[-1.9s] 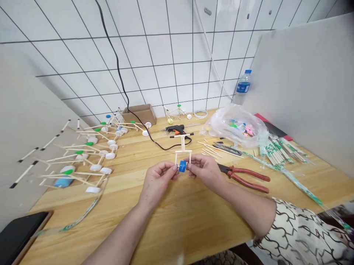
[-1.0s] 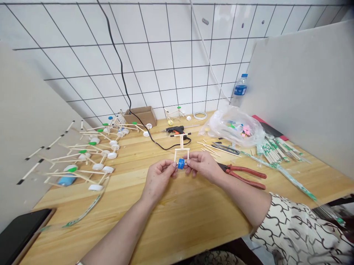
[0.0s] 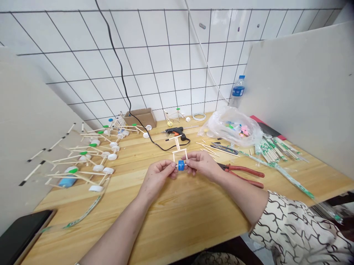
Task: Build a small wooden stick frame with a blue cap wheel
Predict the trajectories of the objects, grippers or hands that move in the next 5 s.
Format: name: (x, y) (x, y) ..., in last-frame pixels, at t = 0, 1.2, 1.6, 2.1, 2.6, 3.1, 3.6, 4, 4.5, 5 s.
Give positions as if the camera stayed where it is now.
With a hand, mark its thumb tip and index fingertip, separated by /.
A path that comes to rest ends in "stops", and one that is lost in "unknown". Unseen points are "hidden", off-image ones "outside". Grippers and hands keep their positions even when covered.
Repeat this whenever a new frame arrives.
wooden stick fork frame with T handlebar: (179, 150) (177, 151) (174, 150) (168, 150) (167, 147) (171, 150) (169, 158) (182, 167) (175, 167) (175, 166)
blue bottle cap wheel with axle: (181, 165) (180, 167) (190, 197) (190, 197) (184, 177) stops
red-handled pliers: (230, 169) (230, 169) (230, 169) (230, 169) (230, 169) (230, 169) (230, 169) (230, 169) (229, 170) (219, 148)
left hand: (179, 164)/(178, 169) (180, 166)/(178, 169) (179, 166)/(175, 167) (174, 163)/(171, 163) (174, 163)/(172, 162) (180, 167)/(179, 166) (179, 172)/(188, 164) (181, 166)/(186, 166) (178, 151)/(175, 150) (178, 147)/(178, 149)
right hand: (184, 163)/(181, 161) (181, 163)/(180, 162) (180, 168)/(180, 164) (185, 190)/(187, 180) (181, 187)/(179, 176) (179, 166)/(182, 172) (181, 169)/(184, 173) (184, 162)/(187, 169) (236, 181)/(236, 178) (221, 159)/(219, 160)

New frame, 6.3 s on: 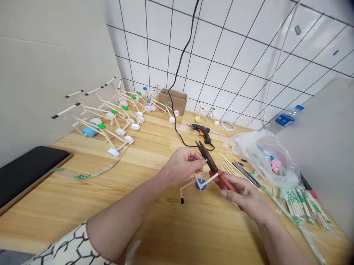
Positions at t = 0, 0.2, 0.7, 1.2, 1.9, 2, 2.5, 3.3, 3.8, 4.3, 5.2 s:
wooden stick fork frame with T handlebar: (196, 181) (196, 181) (196, 181) (198, 183) (199, 183) (199, 183) (199, 182) (200, 185) stops
red-handled pliers: (217, 174) (217, 174) (217, 174) (217, 175) (219, 176) (220, 176) (222, 176) (219, 177) (219, 177) (221, 178) (224, 182)
left hand: (207, 162)/(205, 168) (207, 162)/(205, 168) (208, 162)/(205, 168) (211, 165)/(207, 170) (210, 165)/(209, 172) (212, 165)/(210, 171) (212, 164)/(210, 171) (210, 167)/(209, 174) (209, 167)/(208, 173) (212, 167)/(210, 173) (214, 167)/(212, 171)
right hand: (221, 193)/(212, 179) (220, 192)/(212, 181) (216, 191)/(217, 171) (219, 189)/(213, 178) (224, 198)/(212, 171) (224, 198)/(214, 170) (225, 199)/(215, 170) (224, 201)/(216, 170) (223, 198)/(214, 172) (225, 197)/(216, 180) (229, 200)/(222, 190)

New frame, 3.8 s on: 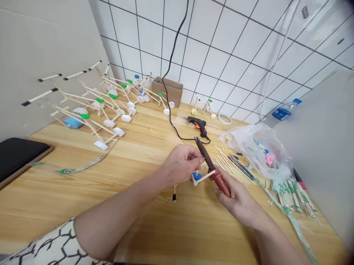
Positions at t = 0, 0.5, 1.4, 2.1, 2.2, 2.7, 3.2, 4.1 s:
wooden stick fork frame with T handlebar: (193, 179) (194, 181) (195, 181) (195, 169) (195, 170) (192, 169) (192, 177) (223, 154)
red-handled pliers: (214, 171) (216, 172) (219, 175) (227, 166) (227, 166) (225, 174) (227, 175) (239, 183)
left hand: (204, 160)/(203, 166) (207, 160)/(205, 166) (209, 161)/(207, 165) (207, 154)/(203, 150) (207, 154)/(203, 151) (203, 156)/(201, 155) (197, 167)/(205, 172) (215, 166)/(211, 169)
right hand: (217, 191)/(210, 165) (220, 190)/(211, 174) (223, 193)/(217, 184) (224, 175)/(229, 171) (225, 176)/(230, 170) (226, 187)/(229, 177) (228, 182)/(228, 176) (228, 174)/(227, 171)

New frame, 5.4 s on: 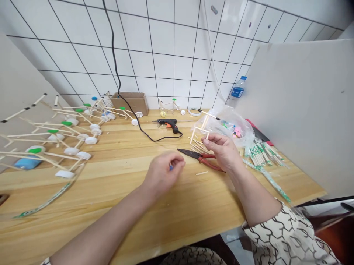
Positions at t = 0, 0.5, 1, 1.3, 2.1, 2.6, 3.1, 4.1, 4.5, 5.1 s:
wooden stick fork frame with T handlebar: (201, 130) (195, 136) (189, 140) (186, 142) (183, 147) (183, 147) (183, 146) (180, 145) stops
blue bottle cap wheel with axle: (171, 167) (170, 169) (172, 164) (178, 164) (179, 161) (178, 160) (178, 160) stops
left hand: (185, 161)/(185, 164) (180, 173)/(174, 164) (180, 171)/(175, 163) (185, 172)/(177, 161) (184, 167)/(179, 157) (183, 164)/(179, 156) stops
right hand: (202, 141)/(203, 141) (195, 148)/(197, 147) (190, 153)/(191, 152) (186, 155)/(188, 154) (185, 160)/(186, 160) (184, 160)/(185, 160) (184, 161)/(186, 161) (182, 159)/(184, 158) (181, 160)/(183, 160) (181, 160)/(183, 161)

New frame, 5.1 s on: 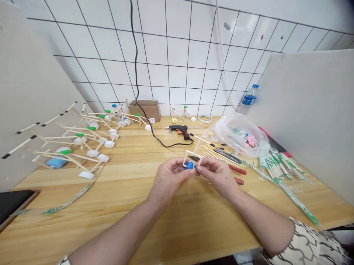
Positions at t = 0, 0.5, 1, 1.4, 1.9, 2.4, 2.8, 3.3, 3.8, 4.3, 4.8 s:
left hand: (197, 170)/(192, 163) (198, 169)/(193, 163) (190, 161)/(191, 162) (192, 165)/(188, 166) stops

